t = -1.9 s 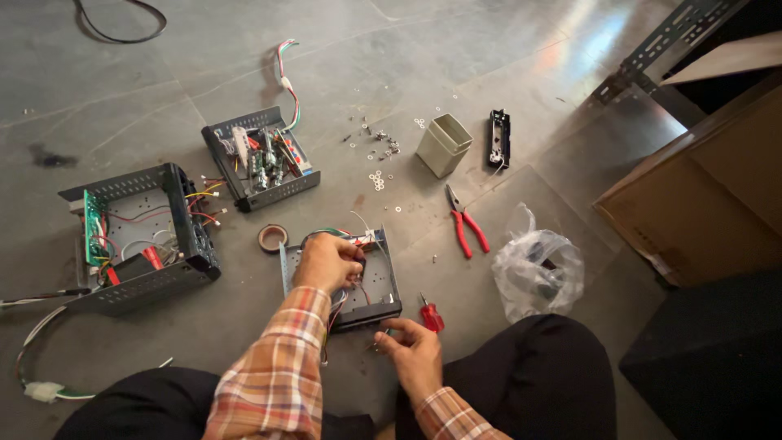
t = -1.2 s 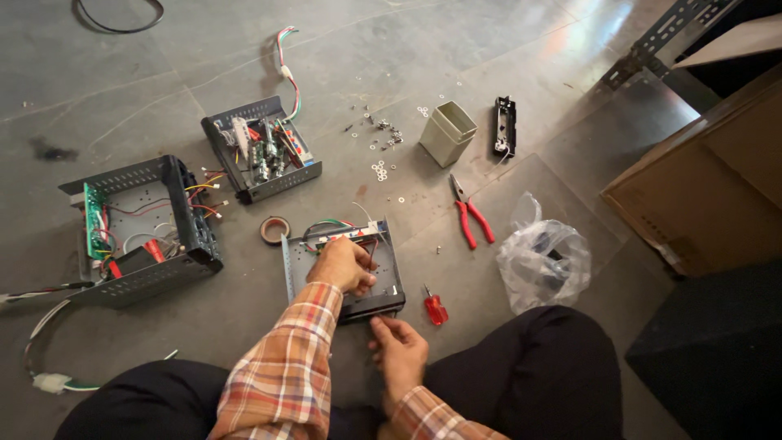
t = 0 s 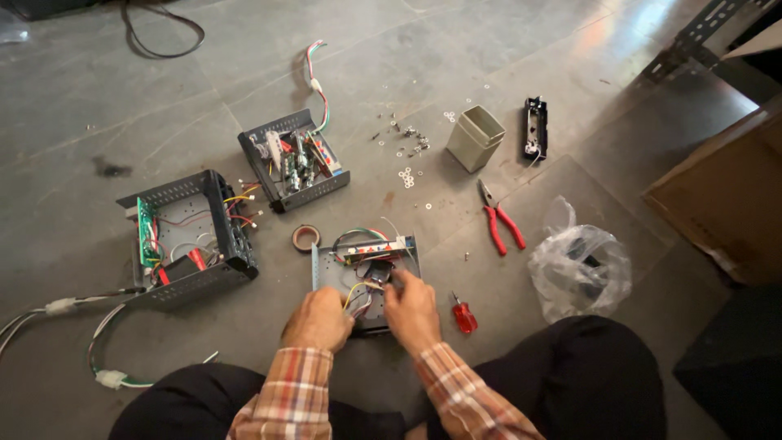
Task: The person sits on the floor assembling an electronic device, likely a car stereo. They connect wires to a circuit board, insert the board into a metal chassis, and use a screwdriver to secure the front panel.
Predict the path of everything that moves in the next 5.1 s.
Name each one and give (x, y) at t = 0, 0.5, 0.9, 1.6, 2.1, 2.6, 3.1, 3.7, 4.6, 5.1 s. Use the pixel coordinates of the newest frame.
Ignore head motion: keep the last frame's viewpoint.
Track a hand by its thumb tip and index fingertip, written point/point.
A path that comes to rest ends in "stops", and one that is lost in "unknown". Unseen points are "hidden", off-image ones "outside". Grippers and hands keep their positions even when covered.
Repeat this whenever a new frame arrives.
black transformer with wires: (380, 274) (355, 284) (334, 282) (332, 281) (336, 279) (341, 275) (345, 280) (340, 281) (330, 283) (330, 283)
left hand: (352, 318)/(350, 308) (304, 290)/(305, 289) (308, 290)/(302, 287) (323, 292)/(305, 289) (344, 284)/(301, 277) (330, 277)/(326, 283) (358, 288)/(328, 290) (352, 290)/(329, 296) (337, 285)/(340, 283) (341, 296)/(342, 293)
right hand: (387, 285)/(395, 274) (356, 293)/(371, 278) (338, 293)/(354, 282) (331, 289)/(349, 273) (348, 274)/(355, 273) (342, 263)/(351, 269) (358, 266)/(365, 268) (371, 282)/(371, 279) (360, 354)/(358, 317) (379, 276)/(375, 273)

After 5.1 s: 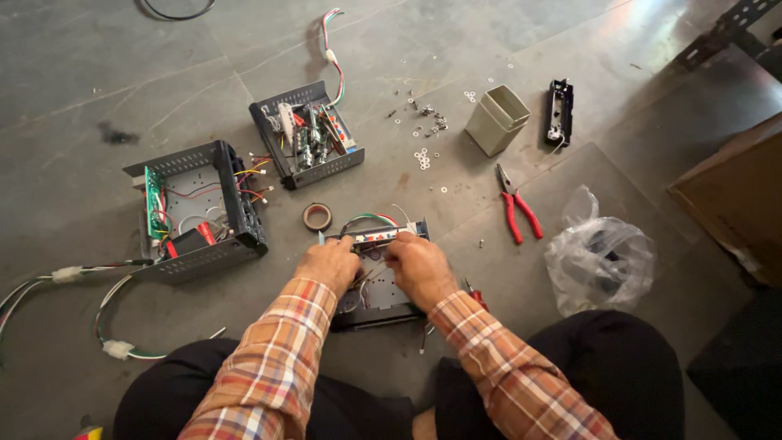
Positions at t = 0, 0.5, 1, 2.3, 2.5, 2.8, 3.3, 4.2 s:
open metal stereo chassis with black front panel: (376, 275) (376, 275) (376, 275) (378, 286) (375, 285) (377, 242) (378, 229) (378, 229)
small green circuit board with faceplate: (287, 120) (287, 120) (287, 120) (284, 118) (283, 119) (284, 122) (448, 208) (474, 243)
left hand: (352, 278)/(353, 276) (380, 289)/(388, 278) (382, 302)/(387, 295) (313, 150)/(294, 153) (313, 153)/(295, 154) (296, 135)/(295, 144) (431, 230)/(437, 227) (456, 249)/(475, 210)
right hand: (393, 261)/(389, 258) (404, 289)/(395, 285) (407, 263)/(406, 255) (428, 305)/(438, 306) (431, 301)/(438, 295) (442, 236)/(445, 229) (501, 221)/(475, 220) (477, 253)/(463, 258)

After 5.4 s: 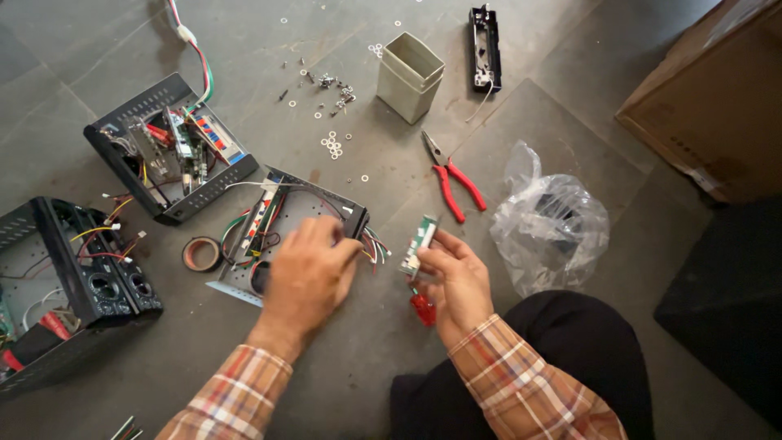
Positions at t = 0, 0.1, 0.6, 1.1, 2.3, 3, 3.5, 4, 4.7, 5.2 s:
small green circuit board with faceplate: (420, 246) (430, 254) (409, 266) (410, 258) (402, 246) stops
left hand: (356, 258)/(357, 244) (359, 266)/(367, 253) (369, 263)/(370, 249) (376, 259)/(387, 236) (372, 264)/(365, 253) (373, 263)/(363, 254) (375, 265)/(364, 253) (378, 268)/(366, 251) (380, 263)/(372, 247) (367, 265)/(364, 257)
right hand: (425, 253)/(429, 232) (429, 257)/(437, 239) (409, 274)/(415, 254) (407, 269)/(412, 248) (398, 254)/(408, 234) (394, 255)/(404, 237) (393, 256)/(404, 237) (392, 257)/(404, 235) (391, 259)/(402, 236) (393, 250)/(396, 238)

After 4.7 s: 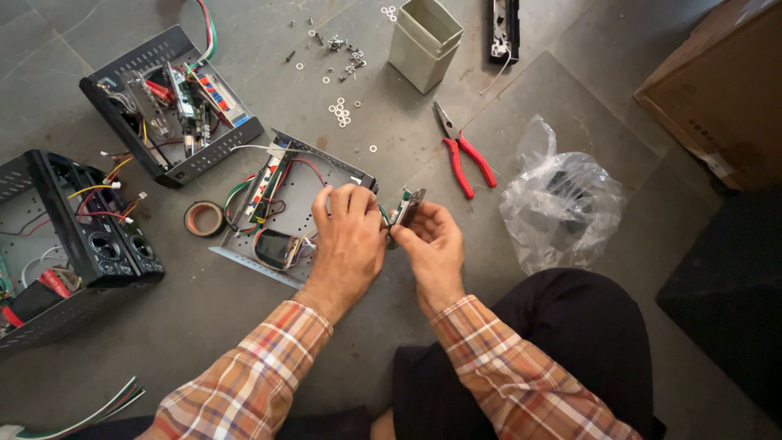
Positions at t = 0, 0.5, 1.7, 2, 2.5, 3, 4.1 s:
small green circuit board with faceplate: (406, 211) (406, 213) (411, 214) (411, 217) (401, 241) (403, 230) (406, 221)
left hand: (386, 232)/(379, 215) (373, 233)/(370, 225) (385, 231)/(377, 226) (387, 237)/(378, 230) (377, 217)/(379, 202) (378, 221)/(375, 213) (377, 228)/(371, 231)
right hand: (397, 228)/(409, 205) (399, 219)/(402, 207) (401, 225)/(406, 211) (400, 228)/(406, 216) (395, 246)/(395, 238) (398, 239)/(399, 227) (402, 231)/(405, 214)

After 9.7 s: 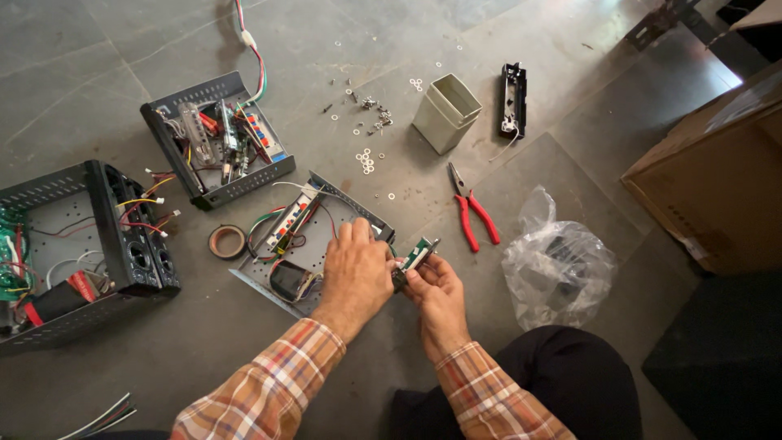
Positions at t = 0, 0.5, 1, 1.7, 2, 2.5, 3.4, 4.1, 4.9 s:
small green circuit board with faceplate: (415, 258) (419, 258) (415, 261) (411, 262) (408, 269) (407, 270) hidden (401, 263) (398, 264)
left hand: (398, 264)/(387, 262) (399, 272)/(387, 263) (392, 271)/(391, 265) (386, 267)/(395, 226) (380, 274)/(408, 208) (387, 276)/(411, 206) (396, 290)/(405, 210) (381, 266)/(383, 224) (387, 266)/(390, 230)
right hand: (411, 269)/(413, 253) (413, 270)/(417, 255) (412, 270)/(414, 254) (414, 274)/(408, 256) (414, 273)/(408, 256) (412, 273)/(408, 255) (404, 274)/(398, 261) (410, 275)/(398, 258) (407, 277)/(394, 256)

